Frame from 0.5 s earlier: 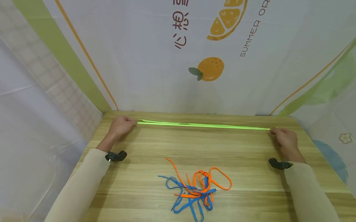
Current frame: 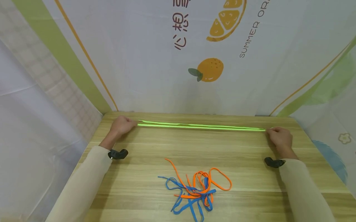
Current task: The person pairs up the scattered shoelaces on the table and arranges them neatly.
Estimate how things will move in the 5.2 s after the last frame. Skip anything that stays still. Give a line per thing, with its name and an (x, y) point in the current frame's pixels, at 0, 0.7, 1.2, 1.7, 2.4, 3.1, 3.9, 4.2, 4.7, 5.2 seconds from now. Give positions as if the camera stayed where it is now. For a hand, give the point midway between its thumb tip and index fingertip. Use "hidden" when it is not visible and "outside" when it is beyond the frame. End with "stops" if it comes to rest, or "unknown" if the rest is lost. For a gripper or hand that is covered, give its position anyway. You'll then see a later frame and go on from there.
left hand: (130, 127) (130, 127) (131, 127) (131, 127) (131, 127) (130, 129) (146, 134) (156, 144) (168, 160) (169, 164)
right hand: (267, 130) (265, 130) (263, 131) (263, 130) (263, 131) (265, 130) (258, 131) (244, 136) (221, 147) (209, 158)

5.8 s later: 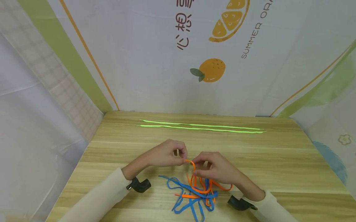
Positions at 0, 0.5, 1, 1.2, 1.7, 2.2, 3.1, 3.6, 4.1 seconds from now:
orange shoelace: (202, 182) (207, 181) (218, 166) (222, 160) (224, 153) (218, 145) (211, 139) (209, 134) (206, 131)
left hand: (181, 162) (178, 152) (166, 145) (162, 142) (154, 137) (147, 133) (134, 129) (132, 125) (129, 123)
right hand: (190, 170) (196, 174) (213, 169) (219, 165) (229, 159) (239, 154) (249, 152) (260, 148) (269, 144)

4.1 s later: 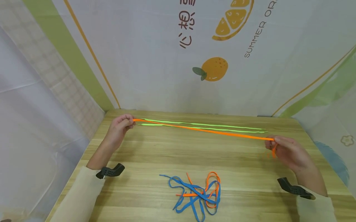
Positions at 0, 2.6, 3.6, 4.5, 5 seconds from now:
left hand: (130, 122) (134, 121) (136, 126) (138, 129) (138, 131)
right hand: (272, 144) (278, 130) (272, 135) (270, 135) (267, 136)

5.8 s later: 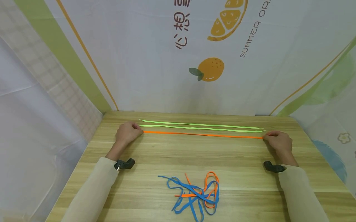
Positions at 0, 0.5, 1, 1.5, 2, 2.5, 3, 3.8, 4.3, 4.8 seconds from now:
left hand: (138, 131) (137, 131) (135, 129) (144, 127) (168, 138) (185, 165) (183, 176) (185, 170) (181, 158) (175, 151)
right hand: (264, 137) (266, 135) (269, 135) (262, 130) (239, 132) (218, 144) (205, 158) (192, 172) (195, 171) (199, 165)

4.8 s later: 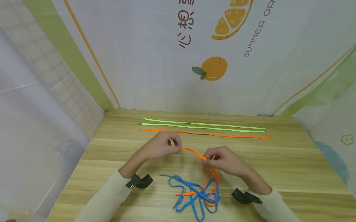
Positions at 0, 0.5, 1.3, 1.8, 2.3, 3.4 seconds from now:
orange shoelace: (214, 176) (214, 170) (225, 143) (227, 134) (222, 130) (214, 126)
left hand: (177, 150) (170, 144) (154, 128) (148, 126) (142, 123) (136, 122)
right hand: (200, 164) (205, 162) (222, 147) (236, 138) (240, 136) (257, 131)

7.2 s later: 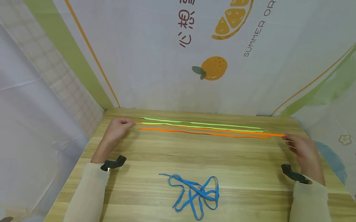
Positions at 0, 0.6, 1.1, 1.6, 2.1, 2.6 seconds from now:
orange shoelace: (208, 129) (207, 133) (206, 135) (205, 139) stops
left hand: (131, 125) (131, 127) (132, 128) (132, 130) stops
right hand: (281, 135) (277, 136) (275, 137) (273, 138) (272, 138) (270, 139)

